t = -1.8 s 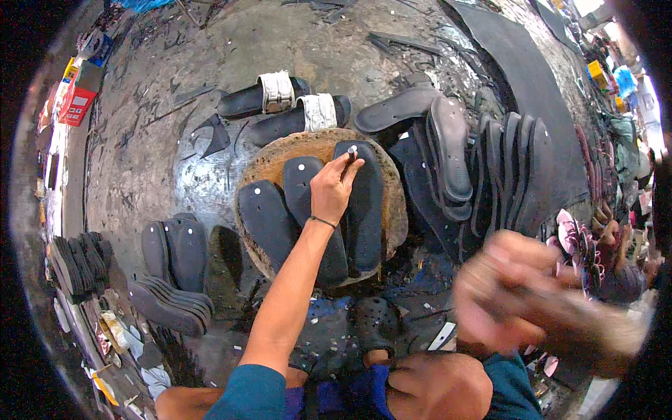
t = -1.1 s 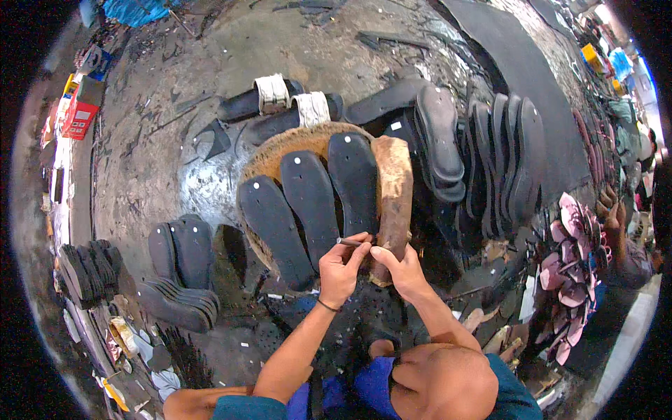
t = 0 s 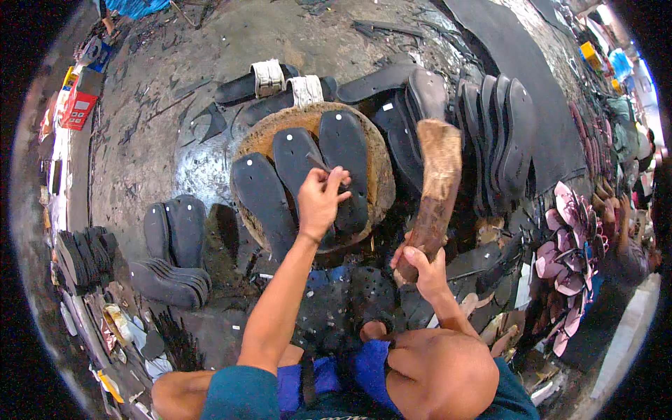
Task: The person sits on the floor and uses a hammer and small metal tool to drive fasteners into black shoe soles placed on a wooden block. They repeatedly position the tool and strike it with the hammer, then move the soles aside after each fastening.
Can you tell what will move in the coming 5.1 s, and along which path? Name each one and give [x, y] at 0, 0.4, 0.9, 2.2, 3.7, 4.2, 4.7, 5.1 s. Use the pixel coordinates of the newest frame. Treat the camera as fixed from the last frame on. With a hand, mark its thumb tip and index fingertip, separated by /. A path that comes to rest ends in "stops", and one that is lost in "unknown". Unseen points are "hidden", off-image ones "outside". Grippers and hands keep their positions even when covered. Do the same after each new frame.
wooden club mallet: [434, 194] [414, 218] [581, 292] [353, 198] [372, 198] [388, 204] [339, 231] [351, 217]
small metal punch: [326, 170] [320, 181] [341, 184] [239, 246] [327, 234] [287, 192] [258, 209] [237, 221]
left hand: [337, 168]/[338, 176] [334, 181]/[329, 178] [349, 192]/[343, 184] [243, 240]/[248, 239] [337, 236]/[339, 228] [299, 194]/[297, 191] [313, 211]/[305, 198] [244, 215]/[255, 214]
right hand: [407, 249]/[405, 240] [391, 273]/[397, 262] [511, 322]/[538, 260] [341, 250]/[351, 236] [355, 246]/[354, 239] [374, 273]/[378, 250] [361, 282]/[360, 270] [351, 259]/[351, 254]

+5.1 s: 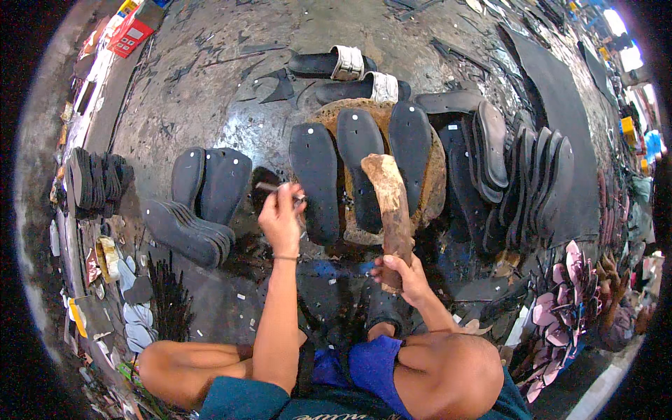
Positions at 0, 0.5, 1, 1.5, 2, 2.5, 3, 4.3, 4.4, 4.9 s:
wooden club mallet: [392, 215] [385, 199] [493, 175] [417, 205] [396, 200] [463, 169] [353, 215] [479, 214] [479, 213] [467, 239]
small metal punch: [277, 190] [334, 218] [333, 177] [331, 183] [313, 213] [306, 183] [314, 190] [397, 165] [401, 166] [389, 185]
left hand: [287, 186]/[296, 188] [340, 216]/[341, 209] [345, 184]/[338, 178] [342, 187]/[330, 188] [315, 209]/[316, 202] [319, 187]/[315, 183] [318, 185]/[312, 189] [409, 170]/[404, 164] [411, 173]/[404, 166] [409, 207]/[392, 180]
right hand: [384, 256]/[380, 251] [367, 238]/[375, 228] [442, 270]/[450, 232] [391, 263]/[388, 254] [374, 247]/[380, 239] [425, 259]/[429, 224] [358, 256]/[359, 255] [421, 279]/[427, 273] [421, 279]/[428, 273] [434, 289]/[461, 278]

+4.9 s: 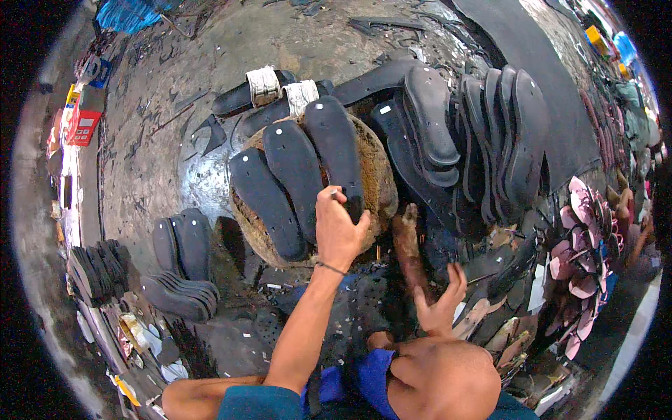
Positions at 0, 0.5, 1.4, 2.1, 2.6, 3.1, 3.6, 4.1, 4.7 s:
small metal punch: [338, 197] [289, 257] [302, 255] [323, 264] [300, 257] [313, 263] [306, 259] [354, 200] [333, 168]
black shoe sole: [337, 155] [298, 174] [308, 189] [335, 195] [321, 193] [330, 189] [324, 191] [324, 145] [342, 149]
left hand: [367, 212]/[339, 192] [333, 256]/[298, 248] [331, 252]/[311, 249] [348, 264]/[332, 261] [325, 253]/[311, 252] [334, 257]/[321, 258] [332, 256]/[318, 258] [353, 212]/[339, 201] [344, 170]/[340, 162]
right hand: [422, 286]/[450, 268] [354, 236]/[354, 225] [345, 242]/[349, 234] [344, 237]/[350, 233] [335, 241]/[338, 234] [338, 235]/[342, 229] [335, 240]/[341, 232] [404, 254]/[418, 236] [410, 305]/[428, 278]

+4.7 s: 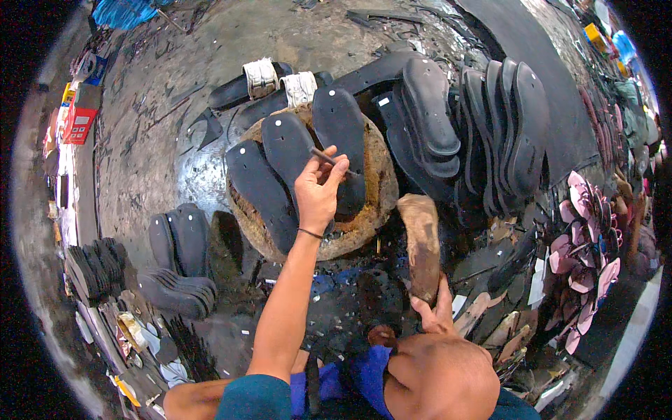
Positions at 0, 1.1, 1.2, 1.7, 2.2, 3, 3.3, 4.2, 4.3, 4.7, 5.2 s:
wooden club mallet: [422, 247] [409, 214] [436, 228] [418, 246] [398, 265] [398, 265] [398, 265] [400, 256] [411, 253] [409, 241] [339, 130]
small metal punch: [331, 161] [360, 175] [349, 167] [259, 229] [248, 249] [151, 317] [165, 302] [238, 234] [259, 231] [236, 163] [252, 155]
black shoe sole: [262, 194] [262, 194] [262, 194] [262, 194] [262, 194] [410, 132] hidden hidden hidden hidden hidden
black shoe sole: [291, 157] [291, 157] [291, 157] [291, 157] [271, 206] [405, 140] hidden hidden hidden hidden hidden
black shoe sole: [341, 145] [341, 145] [341, 145] [344, 149] [288, 172] [417, 118] hidden hidden hidden hidden hidden
black shoe sole: [172, 296] [172, 296] [172, 296] [172, 296] [172, 296] [142, 293] [288, 195] [309, 169] stops
black shoe sole: hidden hidden hidden hidden hidden [152, 298] [257, 184] [262, 195] stops
left hand: [342, 162]/[337, 154] [362, 176]/[357, 166] [360, 166]/[350, 164] [259, 222]/[266, 211] [253, 244]/[251, 241] [173, 287]/[159, 305] [286, 225]/[266, 216] [244, 230]/[245, 225] [258, 227]/[260, 221] [239, 162]/[238, 156] [266, 155]/[262, 153]
right hand: [410, 300]/[428, 272] [402, 266]/[406, 249] [413, 281]/[423, 262] [353, 216]/[364, 176] [313, 234]/[310, 193] [408, 196]/[434, 147] [299, 263]/[299, 216] [398, 268]/[419, 248] [411, 283]/[435, 262] [403, 299]/[426, 258] [351, 269]/[367, 199]

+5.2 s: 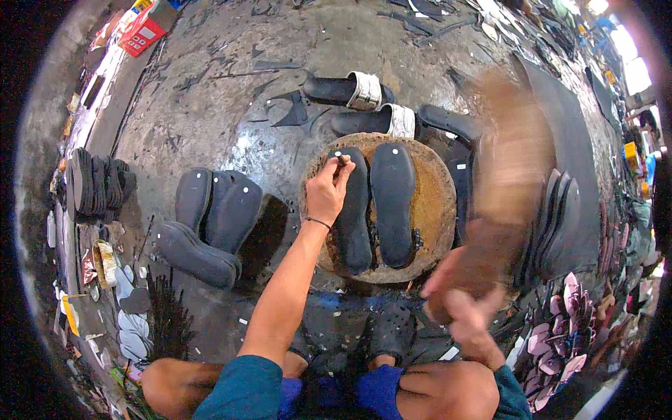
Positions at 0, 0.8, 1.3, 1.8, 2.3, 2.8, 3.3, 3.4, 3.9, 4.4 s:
wooden club mallet: [502, 199] [421, 203] [465, 220] [585, 281] [449, 209] [474, 250] [445, 257] [469, 251] [454, 244] [578, 287]
small metal punch: [341, 159] [361, 227] [379, 148] [397, 156] [386, 198] [386, 206] [403, 215] [407, 217] [373, 238] [379, 213]
left hand: [356, 165]/[350, 161] [371, 222]/[370, 218] [390, 147]/[387, 149] [405, 167]/[400, 157] [394, 192]/[392, 196] [397, 209]/[394, 206] [412, 225]/[407, 218] [408, 220]/[403, 216] [382, 237]/[379, 230] [388, 221]/[383, 213]
right hand: [443, 299]/[465, 248] [393, 237]/[388, 231] [430, 268]/[436, 260] [510, 264]/[508, 226] [420, 241]/[412, 238] [438, 298]/[448, 282] [447, 298]/[446, 275] [443, 301]/[436, 283] [421, 277]/[421, 270] [500, 331]/[510, 280]

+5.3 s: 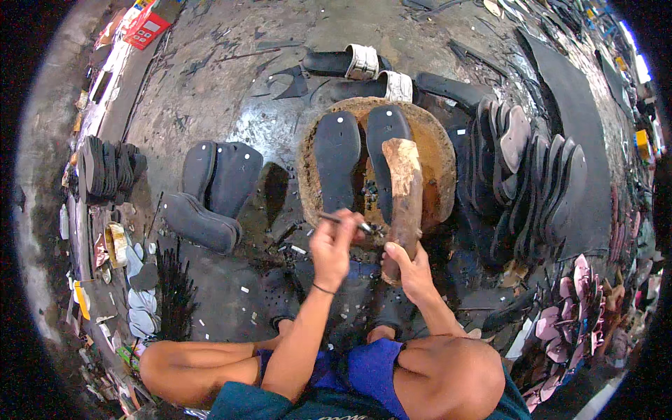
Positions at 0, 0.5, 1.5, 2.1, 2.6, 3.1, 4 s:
wooden club mallet: [403, 207] [538, 195] [418, 228] [600, 319] [455, 282] [453, 272] [453, 272]
small metal punch: [344, 222] [337, 183] [311, 189] [333, 190] [313, 181] [174, 220] [330, 193]
black shoe sole: [385, 157] [385, 157] [385, 157] [385, 157] [385, 157] [356, 164] [550, 187]
black shoe sole: [200, 224] [200, 224] [200, 224] [200, 224] [200, 224] [191, 223] [378, 174]
left hand: [350, 221]/[349, 211] [348, 190]/[343, 184] [317, 185]/[321, 182] [342, 195]/[337, 190] [316, 174]/[324, 183] [206, 202]/[183, 217] [364, 195]/[340, 168]
right hand: [388, 246]/[391, 236] [460, 283]/[470, 232] [400, 275]/[402, 274] [518, 321]/[521, 241] [437, 317]/[462, 300] [353, 228]/[363, 188] [378, 228]/[390, 194]

